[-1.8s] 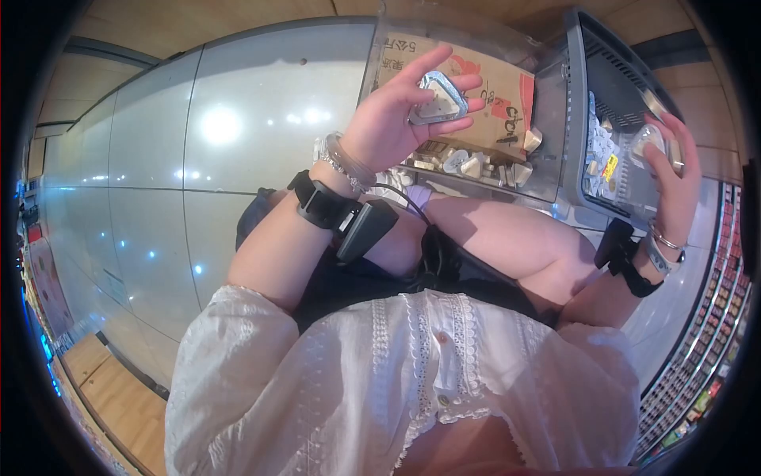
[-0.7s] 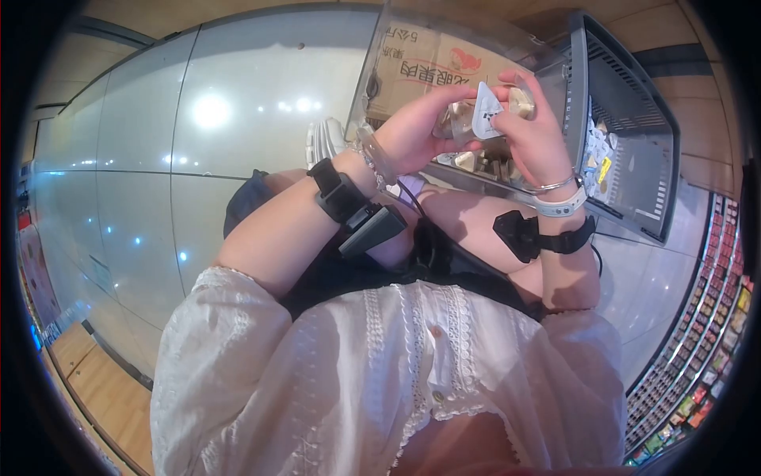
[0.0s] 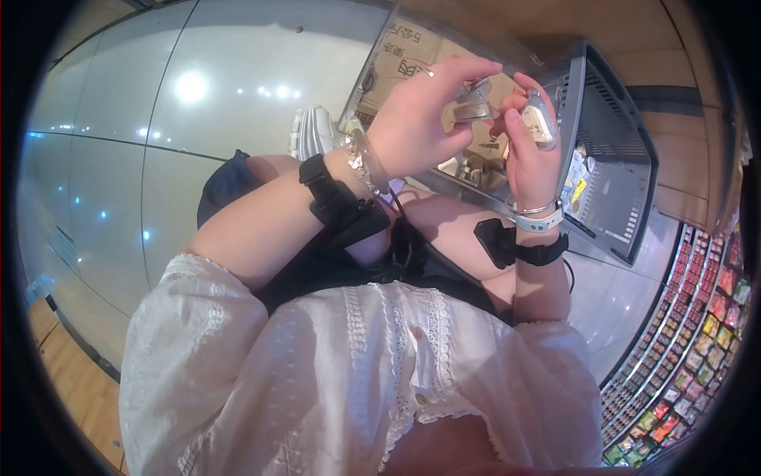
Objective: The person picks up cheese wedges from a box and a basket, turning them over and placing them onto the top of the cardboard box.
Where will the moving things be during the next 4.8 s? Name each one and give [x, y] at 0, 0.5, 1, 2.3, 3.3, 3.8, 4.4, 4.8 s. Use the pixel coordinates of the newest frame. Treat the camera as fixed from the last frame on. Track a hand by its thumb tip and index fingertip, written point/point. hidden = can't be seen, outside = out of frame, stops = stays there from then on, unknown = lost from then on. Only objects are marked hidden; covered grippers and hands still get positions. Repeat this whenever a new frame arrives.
triangular cheese wedge pack: [472, 92] [447, 96] [464, 102] [417, 91] outside hidden hidden hidden
triangular cheese wedge pack: [472, 112] [478, 102] [482, 99] hidden hidden hidden hidden hidden
triangular cheese wedge pack: [537, 121] [526, 135] [501, 108] hidden hidden hidden hidden hidden
left hand: [467, 121]/[490, 70] [481, 125]/[480, 79] [484, 121]/[479, 99] [433, 72]/[424, 54] [444, 65]/outside [428, 61]/[438, 49] [341, 1]/[346, 12] outside
right hand: [510, 111]/[516, 81] [532, 119]/[508, 93] [480, 104]/[482, 80] unknown

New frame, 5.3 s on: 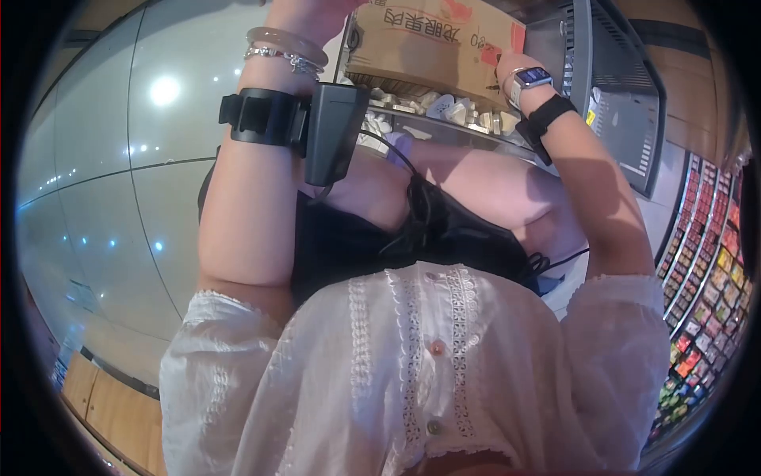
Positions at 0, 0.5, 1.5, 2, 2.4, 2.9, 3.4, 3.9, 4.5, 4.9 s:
left hand: outside outside [448, 27]/[459, 15] [501, 93]/[521, 100] [496, 119]/[521, 123] [496, 117]/[513, 121] [492, 118]/[511, 123] [494, 119]/[524, 122] [495, 118]/[508, 121] [509, 107]/[520, 102]
right hand: [505, 67]/[508, 63] [519, 75]/[522, 69] [647, 141]/[662, 127] [653, 153]/[661, 138] [665, 177]/[681, 158] [674, 139]/[675, 120] [663, 180]/[669, 150] stops

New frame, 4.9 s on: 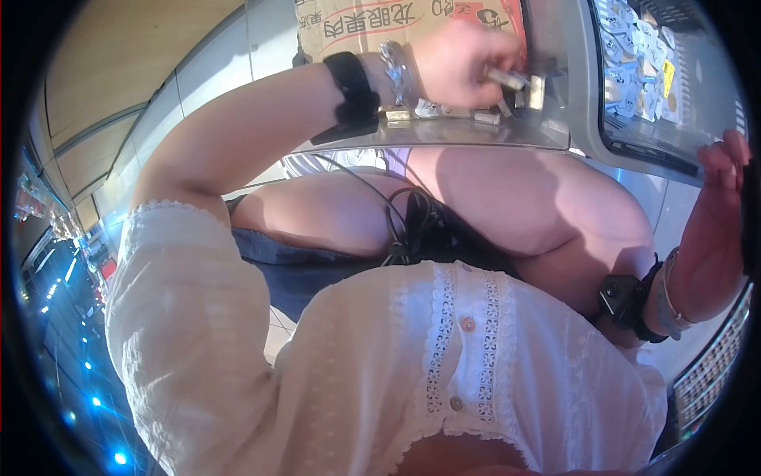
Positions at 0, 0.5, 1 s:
triangular cheese wedge pack: [505, 79] [516, 98] [521, 100]
left hand: [494, 86]/[505, 74] [486, 102]/[471, 94] [496, 92]/[500, 88]

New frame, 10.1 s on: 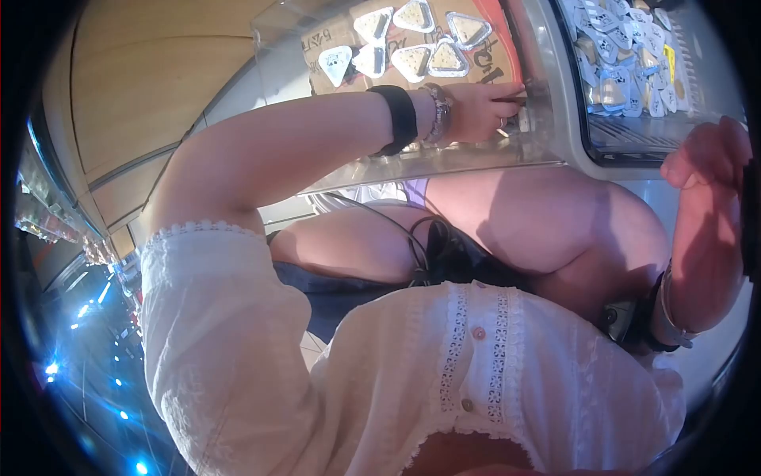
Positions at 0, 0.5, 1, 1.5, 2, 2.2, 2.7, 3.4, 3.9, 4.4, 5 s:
cheese wedge with white printed lid: hidden hidden hidden hidden [501, 152] [590, 173] [691, 120] [697, 138] stops
left hand: [474, 124]/[482, 122] [463, 115]/[471, 113] [520, 13]/outside [433, 134]/[439, 126] [422, 158]/[449, 157] [489, 157]/[550, 173] [439, 129]/[460, 126] [437, 133]/[448, 129] [432, 127]/[441, 131] [420, 89]/[452, 69] [431, 134]/[445, 129]

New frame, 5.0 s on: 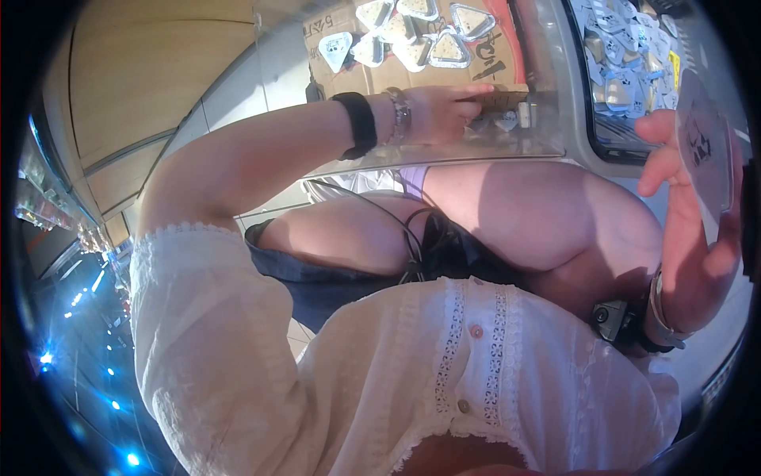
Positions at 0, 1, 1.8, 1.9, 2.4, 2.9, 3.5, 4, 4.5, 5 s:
cheese wedge with white printed lid: [704, 143] [698, 147] [682, 164] [683, 152] [686, 161] [690, 169] [684, 171] [682, 168] [687, 158] [677, 163]
left hand: [431, 125]/[446, 121] [437, 121]/[475, 114] [427, 70]/[449, 53] [425, 109]/[450, 102] [422, 125]/[443, 121] [429, 134]/[445, 130] [422, 109]/[449, 94] [423, 25]/[407, 10] [414, 119]/[421, 120] [433, 95]/[448, 87]
right hand: [709, 196]/[658, 75] [714, 193]/[651, 76] [728, 272]/[674, 110] [727, 263]/[669, 105] [716, 277]/[661, 105] [718, 322]/[674, 113] [716, 306]/[671, 120] [713, 291]/[665, 116] [717, 281]/[660, 115] [697, 293]/[659, 125]

